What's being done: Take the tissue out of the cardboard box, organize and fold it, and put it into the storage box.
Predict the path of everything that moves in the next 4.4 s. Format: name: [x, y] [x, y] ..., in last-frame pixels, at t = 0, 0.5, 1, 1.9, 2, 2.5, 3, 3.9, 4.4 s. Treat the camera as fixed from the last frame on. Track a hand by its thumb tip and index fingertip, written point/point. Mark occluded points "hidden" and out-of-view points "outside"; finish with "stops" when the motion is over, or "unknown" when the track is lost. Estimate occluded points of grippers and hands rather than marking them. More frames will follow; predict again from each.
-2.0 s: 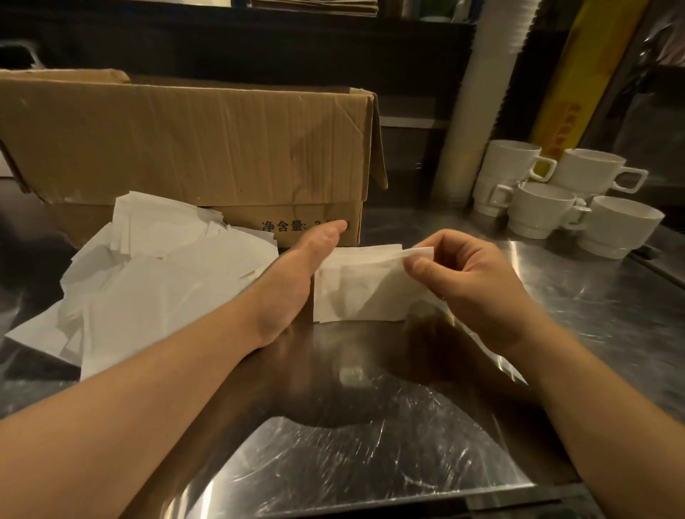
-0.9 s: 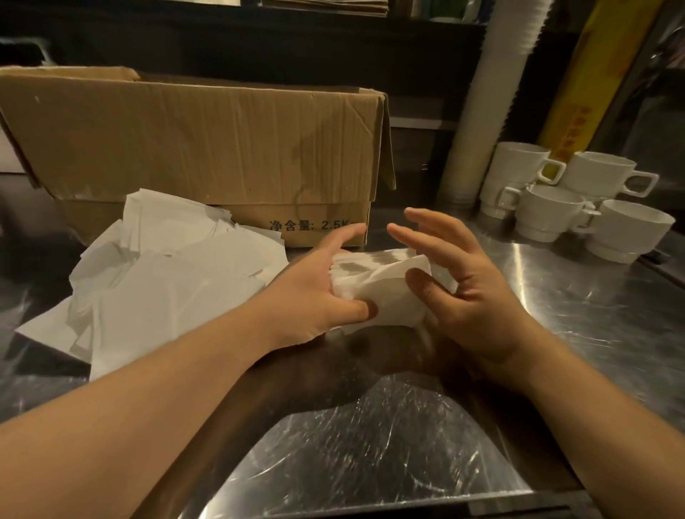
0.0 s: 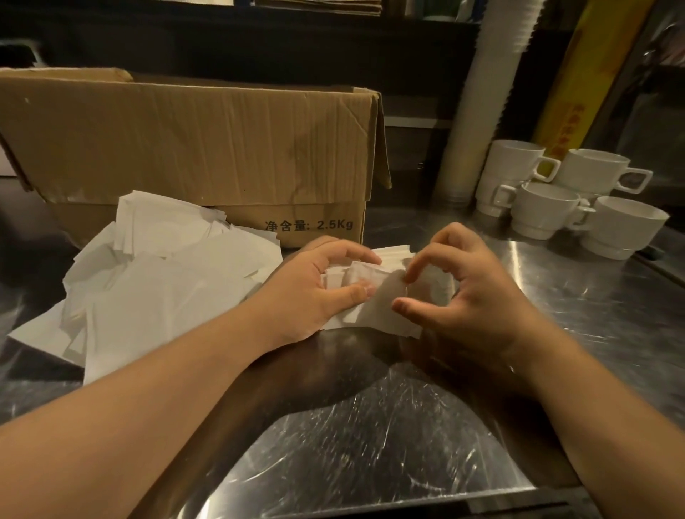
left hand: [373, 283]/[380, 264] [374, 282]/[381, 267] [373, 281]/[381, 263] [379, 303]/[367, 230] [378, 302]/[368, 228] [380, 314]/[369, 226] [375, 317]/[384, 259] [382, 315]/[359, 224] [380, 317]/[372, 243]
right hand: [394, 305]/[404, 283] [400, 300]/[414, 289] [404, 298]/[410, 282] [406, 284]/[408, 273] [402, 285]/[405, 277] [389, 297]/[389, 260] [380, 313]/[381, 250] [393, 297]/[390, 272] [382, 301]/[401, 226]

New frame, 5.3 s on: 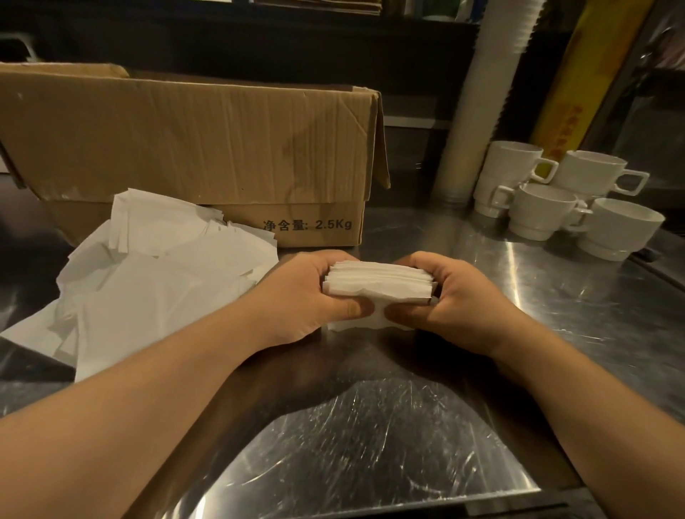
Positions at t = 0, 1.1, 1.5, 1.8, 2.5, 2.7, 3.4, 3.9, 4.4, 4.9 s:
stack of folded white tissues: [378, 288] [329, 26] outside outside outside outside outside outside outside outside
left hand: [368, 308]/[374, 273] outside/[299, 30] outside outside outside outside outside outside outside outside
right hand: [387, 314]/[385, 278] outside/[343, 25] outside outside outside outside outside outside outside outside

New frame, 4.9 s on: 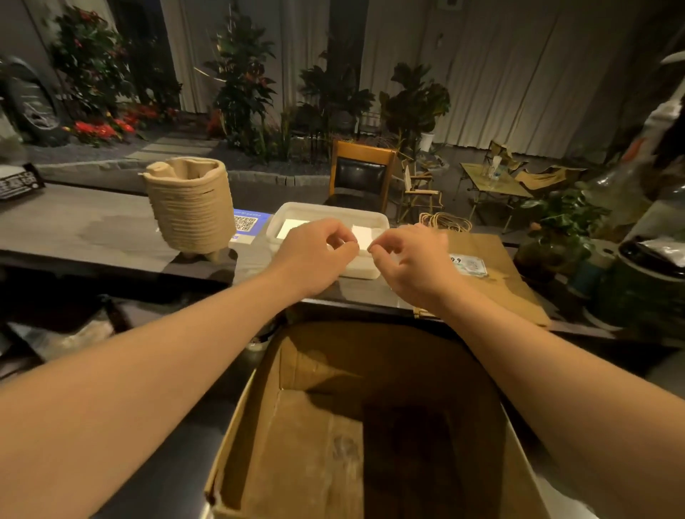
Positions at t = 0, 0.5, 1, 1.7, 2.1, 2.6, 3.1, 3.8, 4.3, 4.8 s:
left hand: [356, 240]/[355, 241] [327, 462]/[336, 453] outside outside outside outside outside outside outside outside
right hand: [369, 241]/[366, 250] [386, 466]/[376, 465] outside outside outside outside outside outside outside outside

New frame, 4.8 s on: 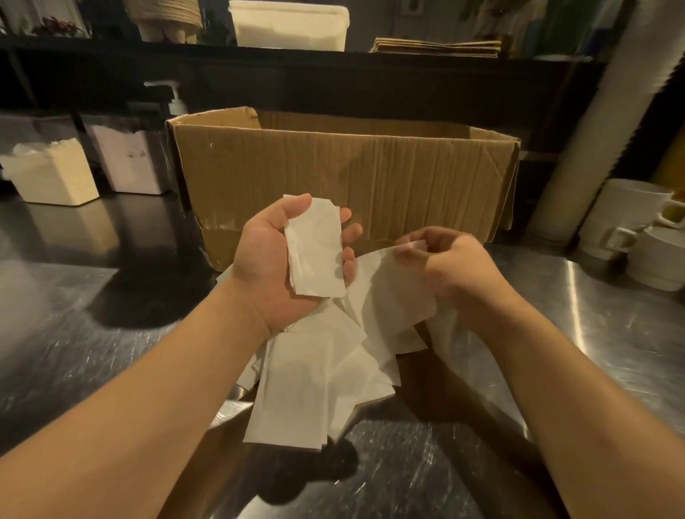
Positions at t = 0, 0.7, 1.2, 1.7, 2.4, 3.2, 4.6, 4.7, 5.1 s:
stack of folded white tissues: [315, 247] [331, 274] [336, 275] [342, 274] [330, 261] [347, 283] [334, 266] [336, 266] [334, 277]
white tissue: [391, 291] [372, 301] [361, 288] [364, 285] [360, 261] [351, 284] hidden hidden hidden
small bunch of white tissues: hidden [426, 334] [426, 334] [426, 334] [426, 334] [426, 334] [407, 301] [406, 309] [371, 279]
left hand: [316, 206]/[354, 215] [345, 219]/[396, 246] [368, 261]/[393, 256] [375, 257]/[390, 254] [326, 211]/[394, 242] [381, 265]/[394, 265] [347, 235]/[373, 245] [350, 234]/[378, 244] [353, 222]/[396, 246]
right hand: [396, 248]/[394, 248] [378, 246]/[371, 238] [365, 259]/[370, 240] [374, 245]/[382, 251] [387, 232]/[387, 242] [373, 243]/[376, 241] [404, 272]/[392, 267] [410, 268]/[399, 263] [390, 247]/[382, 227]

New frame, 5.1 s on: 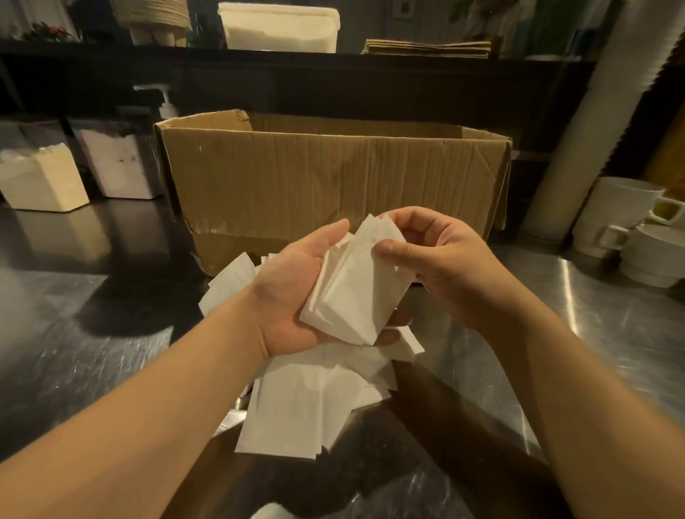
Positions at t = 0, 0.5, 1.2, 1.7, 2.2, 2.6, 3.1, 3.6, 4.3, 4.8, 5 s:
stack of folded white tissues: [326, 280] [341, 282] [341, 289] [324, 268] [299, 240] [302, 240] [300, 239] [301, 243] [298, 245] [318, 272] [329, 280]
small bunch of white tissues: [364, 281] [349, 292] [344, 291] hidden hidden hidden hidden hidden hidden hidden hidden
white tissue: [281, 405] [281, 405] [281, 405] [281, 405] [281, 405] [279, 402] [332, 327] [324, 338] [345, 334] [336, 286] [335, 287]
left hand: [345, 224]/[390, 247] [369, 255]/[391, 266] [371, 267]/[389, 272] [340, 227]/[373, 247] [299, 194]/[343, 208] [302, 194]/[343, 209] [297, 193]/[340, 206] [303, 199]/[341, 212] [303, 205]/[337, 215] [343, 218]/[380, 253] [358, 230]/[381, 258]
right hand: [382, 249]/[375, 229] [369, 255]/[367, 241] [376, 244]/[365, 233] [398, 237]/[387, 231] [302, 345]/[324, 317] [283, 365]/[307, 281] [356, 299]/[367, 275] [337, 298]/[344, 290] [366, 303]/[355, 297] [366, 247]/[360, 254] [370, 237]/[368, 235]

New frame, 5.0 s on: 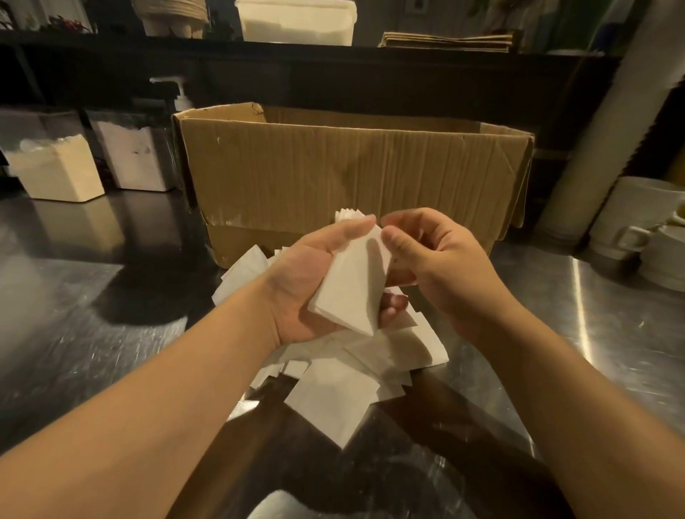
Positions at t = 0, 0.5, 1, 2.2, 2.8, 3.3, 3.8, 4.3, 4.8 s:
stack of folded white tissues: [346, 274] [329, 258] [326, 256] [333, 260] [333, 265] [345, 267] [332, 261] stops
white tissue: hidden [362, 332] [390, 281] [357, 280] [389, 284] [352, 266] hidden hidden hidden
white tissue: hidden hidden hidden hidden hidden hidden [386, 324] [398, 293] [409, 226]
left hand: [377, 223]/[398, 253] [339, 218]/[362, 235] [338, 218]/[359, 232] [345, 223]/[371, 239] [352, 226]/[391, 239] [361, 217]/[388, 243] [343, 223]/[361, 238] [337, 218]/[359, 231] [345, 218]/[364, 234]
right hand: [388, 232]/[385, 230] [369, 294]/[388, 297] [385, 266]/[396, 249] [355, 278]/[348, 263] [398, 233]/[393, 239] [405, 242]/[402, 241] [368, 302]/[382, 309] [394, 266]/[393, 261] [413, 222]/[405, 205]

